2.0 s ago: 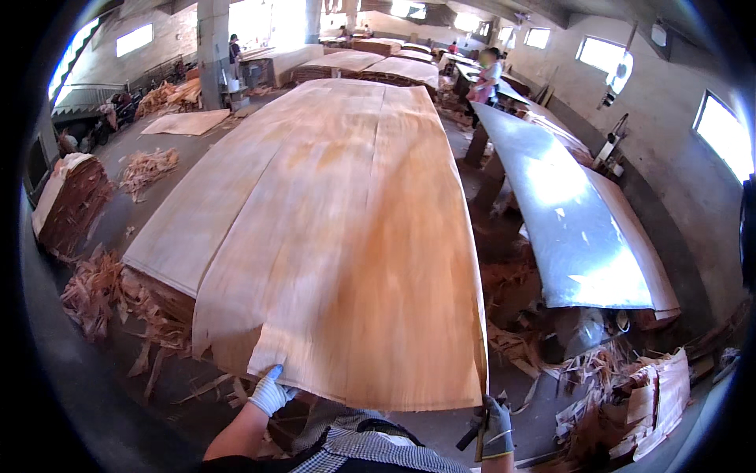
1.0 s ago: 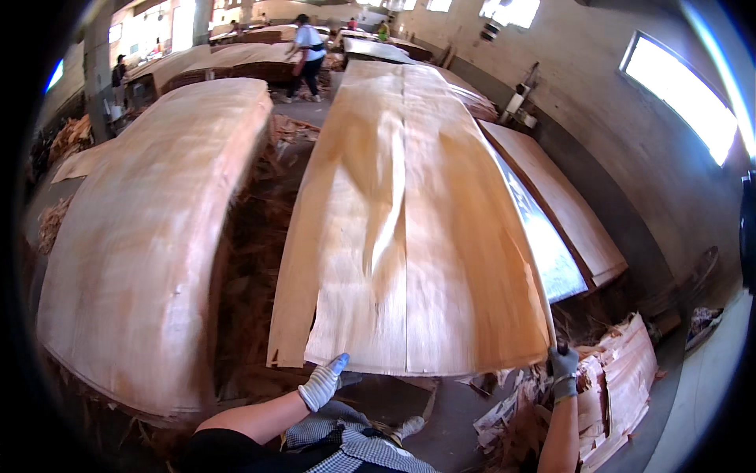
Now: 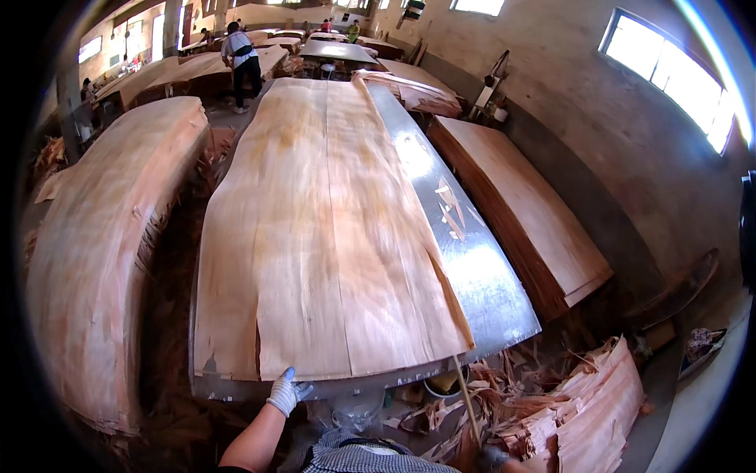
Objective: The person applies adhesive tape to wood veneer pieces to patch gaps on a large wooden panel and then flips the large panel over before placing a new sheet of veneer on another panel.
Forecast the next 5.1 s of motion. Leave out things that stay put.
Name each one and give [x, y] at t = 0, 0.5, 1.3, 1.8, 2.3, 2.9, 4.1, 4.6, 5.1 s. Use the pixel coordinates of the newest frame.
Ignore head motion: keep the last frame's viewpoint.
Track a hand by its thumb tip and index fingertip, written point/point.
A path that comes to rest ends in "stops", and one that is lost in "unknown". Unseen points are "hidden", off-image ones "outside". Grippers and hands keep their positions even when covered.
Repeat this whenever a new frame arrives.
large pale veneer sheet: [325, 213] [323, 202] [329, 243] [337, 239] [384, 231] [405, 245] [403, 245] [420, 241] [420, 241]
long bamboo stick: [461, 384] [450, 318] [464, 239] [462, 219] [477, 249] [508, 264] [356, 243] [325, 190] [331, 220]
left hand: [291, 367]/[294, 368] [289, 374]/[292, 376] [282, 371]/[279, 374] [288, 373]/[288, 376] [268, 366]/[274, 371] [271, 368]/[274, 374] [346, 357]/[355, 364] [303, 320]/[299, 301] [413, 388]/[420, 370]
right hand: [472, 451]/[476, 451] [454, 374]/[457, 372] [498, 327]/[497, 328] [501, 327]/[501, 324] [484, 329]/[482, 326] [533, 379]/[535, 379] [373, 368]/[372, 357] [467, 469]/[462, 472] outside

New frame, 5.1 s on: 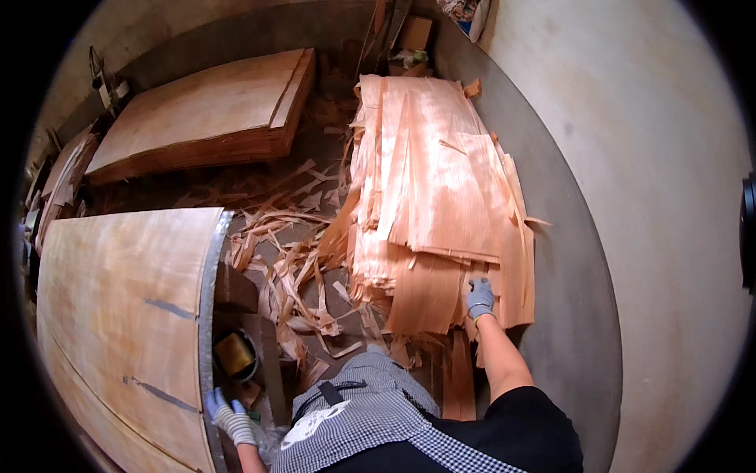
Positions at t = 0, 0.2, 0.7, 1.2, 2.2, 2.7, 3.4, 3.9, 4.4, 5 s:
black utility knife: hidden hidden hidden hidden [143, 302] [242, 339] [177, 336] [203, 300] [187, 306] [206, 284]
pinkish veneer strip: [478, 278] [486, 287] [490, 216] [350, 242] [123, 366] [143, 336] [106, 305] [127, 315] [122, 302] [132, 299]
left hand: [233, 403]/[216, 391] [291, 377]/[282, 358] [403, 278]/[395, 269] [308, 265]/[311, 253] [178, 387]/[156, 371] [195, 363]/[179, 349] [142, 290]/[137, 291] [154, 331]/[144, 331] [149, 324]/[132, 323] [175, 313]/[160, 304]
right hand: [470, 292]/[471, 283] [491, 286]/[493, 279] [459, 267]/[455, 259] [432, 257]/[428, 242] [138, 314]/[140, 312] [236, 348]/[240, 342] [175, 329]/[171, 325] [196, 304]/[205, 297] [184, 314]/[189, 310] [197, 294]/[208, 293]

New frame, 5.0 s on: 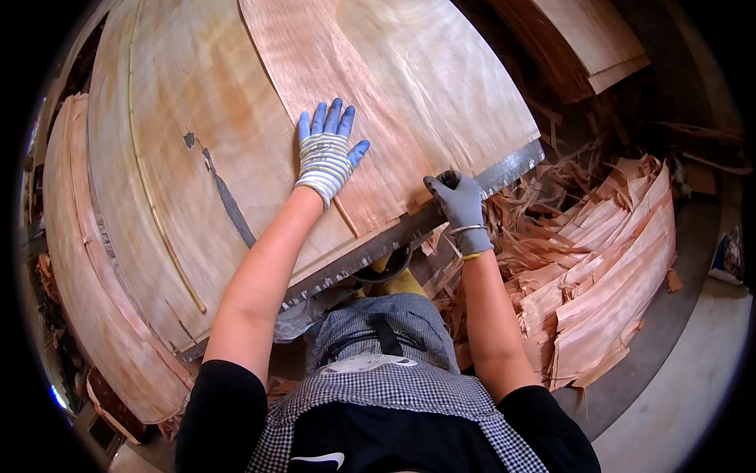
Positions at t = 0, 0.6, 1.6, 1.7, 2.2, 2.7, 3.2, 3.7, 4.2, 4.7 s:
black utility knife: [449, 181] [455, 185] [455, 210] [457, 185] [395, 169] [326, 63] [345, 75] [363, 88] [432, 219] [375, 168]
pinkish veneer strip: [343, 106] [343, 105] [346, 103] [347, 100] [334, 92] [325, 87] [348, 98] [332, 93] [337, 82] [306, 59]
left hand: [360, 142]/[349, 108] [362, 142]/[353, 109] [354, 134]/[349, 103] [360, 143]/[355, 110] [358, 123]/[370, 100] [313, 72]/[320, 49] [333, 77]/[325, 52] [336, 86]/[326, 48] [337, 90]/[328, 52] [298, 40]/[283, 48]
right hand: [425, 177]/[435, 185] [434, 180]/[440, 189] [440, 167]/[440, 179] [442, 177]/[449, 183] [393, 176]/[404, 178] [327, 76]/[340, 77] [425, 285]/[430, 270] [375, 103]/[384, 100] [429, 229]/[433, 212] [378, 173]/[382, 168]

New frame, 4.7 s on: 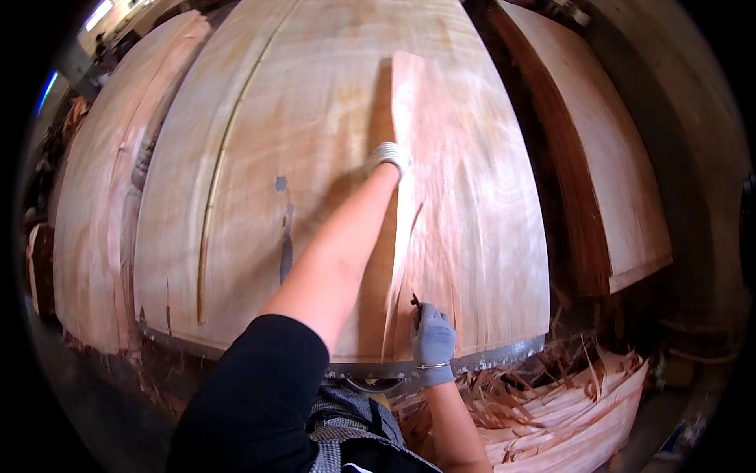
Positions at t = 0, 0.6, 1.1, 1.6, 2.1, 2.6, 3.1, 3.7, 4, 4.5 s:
black utility knife: [417, 310] [427, 302] [451, 290] [385, 264] [360, 317] [350, 338] [344, 326] [342, 324] [316, 304] [308, 167]
pinkish veneer strip: [405, 177] [351, 136] [237, 234] [235, 249] [283, 242] [296, 250] [298, 255] [307, 250] [309, 239] [302, 237]
left hand: [409, 158]/[392, 154] [301, 125]/[302, 123] [187, 227]/[196, 223] [201, 268]/[209, 253] [258, 251]/[255, 229] [281, 231]/[274, 205] unknown
right hand: [417, 315]/[422, 312] [424, 306]/[430, 306] [442, 297]/[447, 297] [373, 271]/[385, 261] [341, 328]/[351, 329] [334, 343]/[344, 347] [328, 336]/[338, 340] [324, 322]/[330, 315] [301, 308]/[308, 309] [294, 174]/[305, 181]

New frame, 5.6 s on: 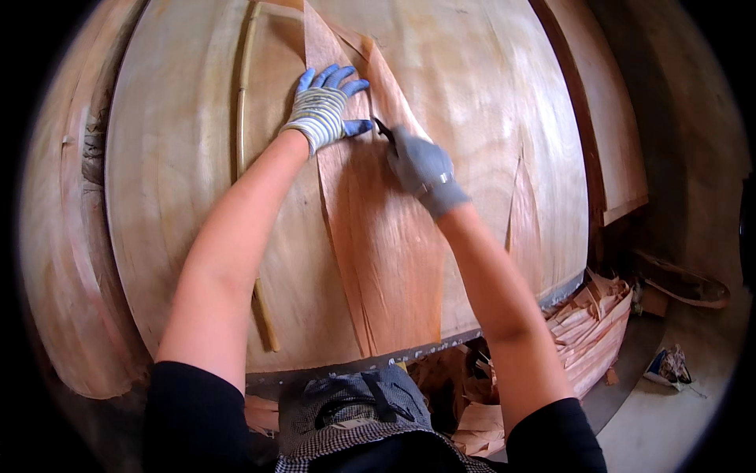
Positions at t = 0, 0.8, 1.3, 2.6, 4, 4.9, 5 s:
black utility knife: [385, 132] [419, 229] [405, 281] [397, 284] stops
pinkish veneer strip: [378, 201] [380, 214] [378, 200] [229, 392] [292, 391] stops
white adhesive tape strip: hidden hidden hidden hidden [408, 365] [465, 302] [468, 298]
left hand: [361, 123]/[362, 82] [398, 176]/[414, 145] [397, 175]/[413, 146] [282, 425]/[267, 421] [428, 391]/[430, 378] [448, 334]/[447, 308] [449, 335]/[447, 307]
right hand: [394, 148]/[402, 143] [422, 246]/[427, 241] [405, 301]/[416, 281] [404, 389]/[396, 382] [456, 369]/[450, 369] [456, 296]/[460, 290] [491, 297]/[492, 295]

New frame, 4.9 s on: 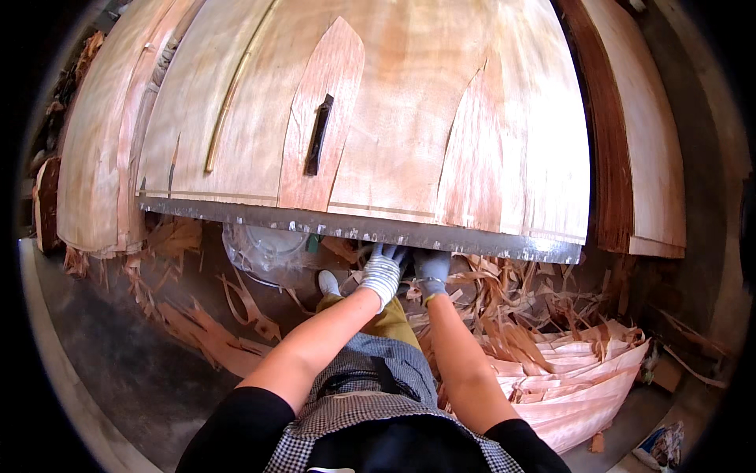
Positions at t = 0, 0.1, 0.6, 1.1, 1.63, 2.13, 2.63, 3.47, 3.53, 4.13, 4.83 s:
white adhesive tape strip: [430, 254] [438, 254] [481, 314] [519, 323] [503, 118] [492, 187] [501, 212] [402, 56] [396, 53] [340, 92] hidden
left hand: [398, 280]/[404, 248] [402, 285]/[408, 250] [470, 332]/[483, 295] [472, 338]/[476, 329] [475, 92]/[476, 67] [438, 100]/[437, 84] [452, 221]/[442, 188] [327, 57]/[315, 39] [326, 48]/[313, 29] [293, 86]/[281, 68] [334, 106]/[334, 90]
right hand: [424, 246]/[431, 242] [468, 267]/[471, 267] [490, 315]/[493, 308] [587, 272]/[580, 274] [485, 84]/[491, 93] [488, 172]/[485, 174] [508, 213]/[508, 221] [384, 33]/[387, 40] [364, 26]/[368, 34] [326, 83]/[333, 91] [388, 126]/[392, 135]

